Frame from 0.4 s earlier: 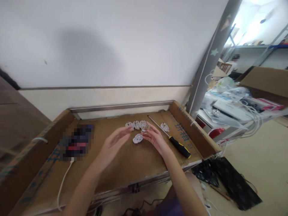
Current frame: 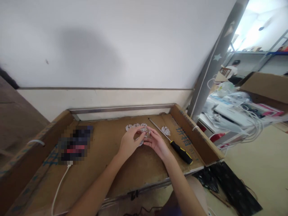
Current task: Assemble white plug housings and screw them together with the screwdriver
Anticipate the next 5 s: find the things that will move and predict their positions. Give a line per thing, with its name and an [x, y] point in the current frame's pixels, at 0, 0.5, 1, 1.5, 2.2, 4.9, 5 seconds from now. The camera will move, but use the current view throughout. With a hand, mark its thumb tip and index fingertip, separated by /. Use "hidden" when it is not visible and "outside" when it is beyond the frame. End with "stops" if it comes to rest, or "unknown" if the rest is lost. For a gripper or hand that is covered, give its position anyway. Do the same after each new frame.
round white plug housing: [140, 143] [139, 140] [142, 144] [139, 139] [140, 132] [143, 134] [143, 134]
white plug insert with metal contacts: [147, 133] [149, 133] [149, 135] [142, 138] hidden hidden hidden
left hand: [144, 133]/[144, 127] [136, 141]/[140, 141] [145, 151]/[143, 139] [139, 144]/[142, 133] [139, 136]/[140, 130] unknown
right hand: [151, 131]/[147, 127] [152, 130]/[150, 129] [150, 131]/[151, 131] [143, 137]/[142, 134] [145, 135]/[144, 128] [145, 136]/[144, 132] [145, 136]/[144, 132]

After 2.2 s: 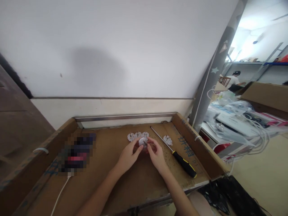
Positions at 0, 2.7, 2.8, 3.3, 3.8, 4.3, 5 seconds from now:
round white plug housing: [143, 142] [146, 144] [146, 144] [147, 143] [147, 143] [147, 144] [147, 146]
right hand: [148, 145]/[147, 137] [147, 145]/[147, 142] [147, 145]/[147, 142] [148, 145]/[147, 142] [147, 146]/[147, 142] [150, 145]/[147, 141] [147, 147]/[146, 144]

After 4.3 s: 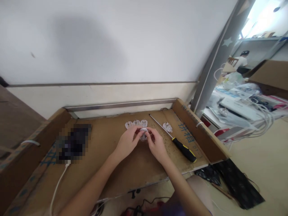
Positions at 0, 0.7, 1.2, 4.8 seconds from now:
left hand: [142, 131]/[144, 129] [85, 144]/[82, 139] [95, 140]/[80, 125] unknown

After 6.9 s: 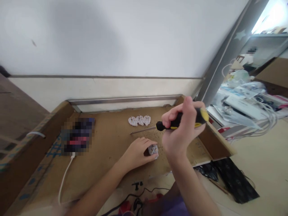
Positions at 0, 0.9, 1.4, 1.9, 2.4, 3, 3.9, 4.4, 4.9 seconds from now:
black and yellow screwdriver: [170, 124] [267, 155] [276, 160] [252, 155] [234, 131] [232, 122] [235, 120] [211, 117] [219, 118]
round white plug housing: [153, 151] [152, 146] stops
small metal screw: [131, 134] hidden hidden [151, 144] [148, 144] hidden hidden hidden hidden
left hand: [156, 155]/[156, 147] [155, 149]/[151, 141] [153, 146]/[151, 130] [151, 140]/[151, 138] [152, 141]/[152, 138] [153, 141]/[154, 133] [153, 141]/[156, 133] stops

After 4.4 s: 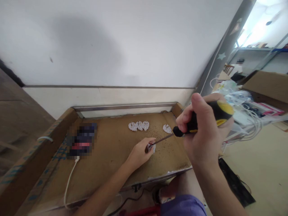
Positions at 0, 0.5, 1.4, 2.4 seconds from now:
black and yellow screwdriver: [190, 125] [195, 126] [181, 120] [169, 113]
right hand: [193, 94]/[198, 115] [204, 93]/[206, 113] [188, 93]/[186, 105] [214, 42]/[201, 76]

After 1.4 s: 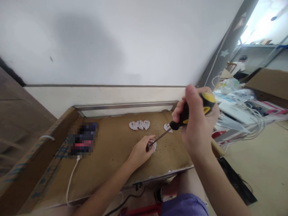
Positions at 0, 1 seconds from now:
black and yellow screwdriver: [183, 118] [170, 111]
right hand: [191, 90]/[188, 103] [218, 36]/[204, 72]

